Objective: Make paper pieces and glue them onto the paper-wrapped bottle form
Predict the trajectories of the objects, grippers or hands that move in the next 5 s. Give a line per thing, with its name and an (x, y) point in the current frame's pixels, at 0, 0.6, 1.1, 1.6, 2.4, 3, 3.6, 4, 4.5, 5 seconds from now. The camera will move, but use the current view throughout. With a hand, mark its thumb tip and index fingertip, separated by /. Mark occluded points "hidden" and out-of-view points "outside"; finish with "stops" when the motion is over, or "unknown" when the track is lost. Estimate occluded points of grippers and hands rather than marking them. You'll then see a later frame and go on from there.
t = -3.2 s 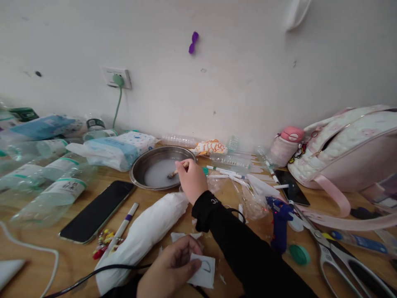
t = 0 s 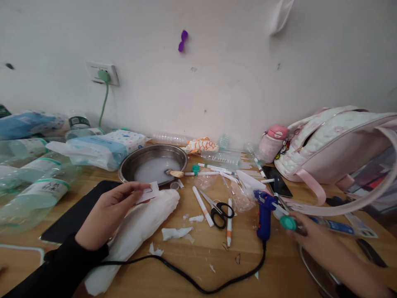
wooden-handled paintbrush: (176, 174) (176, 174) (176, 174) (182, 166) (193, 160) (197, 155) (199, 161) (205, 158) (199, 163) (205, 163)

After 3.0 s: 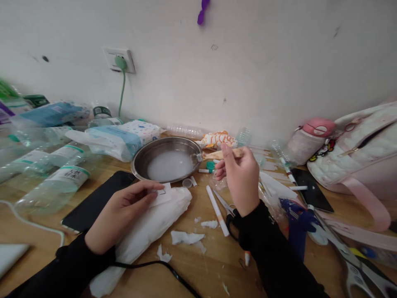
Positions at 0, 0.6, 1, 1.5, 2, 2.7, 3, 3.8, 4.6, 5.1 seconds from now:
wooden-handled paintbrush: (215, 156) (216, 163) (224, 159) (216, 164) (225, 165) (212, 168) (222, 164) (217, 162) (200, 178) (200, 178)
right hand: (225, 145)/(228, 157) (228, 152)/(231, 157) (238, 146)/(242, 150) (229, 151)/(230, 156) (233, 151)/(236, 156) (215, 168)/(212, 171) (230, 165)/(226, 168) (226, 167)/(216, 163) (224, 160)/(226, 165) (219, 163)/(223, 168)

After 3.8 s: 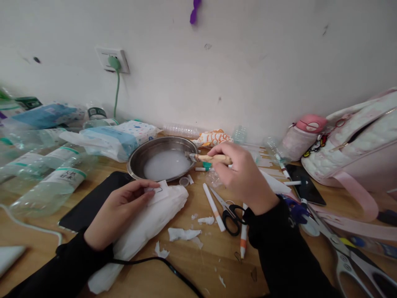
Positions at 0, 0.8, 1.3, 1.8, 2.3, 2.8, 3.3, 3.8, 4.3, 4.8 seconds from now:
wooden-handled paintbrush: (210, 158) (193, 175) (195, 175) (195, 173) (195, 172) (200, 166) (198, 171) (196, 170) (194, 173) (194, 174)
right hand: (219, 163)/(210, 159) (218, 156)/(219, 161) (213, 159)/(216, 164) (212, 160)/(214, 163) (208, 161)/(212, 166) (221, 154)/(223, 159) (215, 159)/(216, 163) (216, 157)/(219, 161) (213, 160)/(214, 166) (212, 162)/(215, 168)

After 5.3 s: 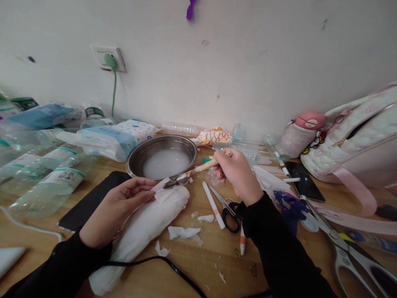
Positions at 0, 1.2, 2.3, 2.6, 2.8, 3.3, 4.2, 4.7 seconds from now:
small white paper piece with a drawn outline: (163, 189) (164, 189) (225, 272) (225, 279) (223, 279) (223, 281) (223, 284) outside
wooden-handled paintbrush: (198, 169) (201, 161) (174, 174) stops
left hand: (158, 190)/(157, 184) (157, 189)/(154, 183) (220, 272)/(217, 264) (217, 279)/(215, 276) (216, 281)/(214, 276) (215, 280)/(215, 276) (221, 275)/(217, 272) (226, 289)/(222, 287)
right hand: (216, 158)/(218, 161) (222, 148)/(223, 153) (251, 276)/(251, 286) (241, 286)/(237, 290) (240, 286)/(238, 293) (236, 291)/(233, 294) (230, 283)/(240, 292) outside

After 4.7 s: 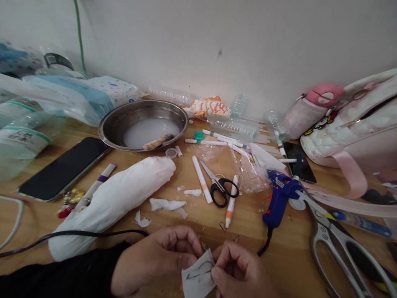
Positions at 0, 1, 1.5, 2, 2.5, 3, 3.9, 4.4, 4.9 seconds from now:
small white paper piece with a drawn outline: (199, 276) (201, 281) (204, 291) (201, 291) (198, 292) (200, 265) (204, 259) (205, 256) (202, 255)
left hand: (205, 265)/(202, 261) (200, 279)/(192, 285) (191, 292)/outside (187, 291)/(184, 293) (200, 276)/(191, 287) (208, 260)/(190, 267) (212, 273)/(198, 264) (207, 262)/(192, 268) (208, 260)/(192, 265)
right hand: (210, 271)/(221, 272) (213, 255)/(215, 254) (202, 272)/(204, 277) (205, 247)/(203, 269) (201, 274)/(202, 279) (220, 239)/(206, 247) (206, 248)/(208, 268) (210, 244)/(212, 261) (211, 246)/(207, 239)

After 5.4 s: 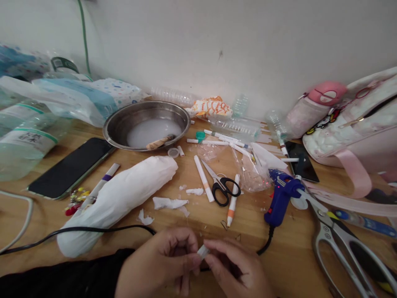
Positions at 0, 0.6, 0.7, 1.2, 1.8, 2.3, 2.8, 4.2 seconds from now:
left hand: (209, 256)/(197, 259) (208, 254)/(197, 260) (207, 249)/(195, 258) (208, 250)/(195, 256) (209, 252)/(195, 258) (209, 253)/(200, 255) (207, 249)/(193, 255) (199, 246)/(191, 262)
right hand: (210, 259)/(200, 247) (215, 241)/(205, 251) (222, 236)/(210, 235) (209, 249)/(202, 262) (212, 251)/(208, 240) (212, 245)/(210, 259) (216, 240)/(211, 246) (211, 251)/(207, 239)

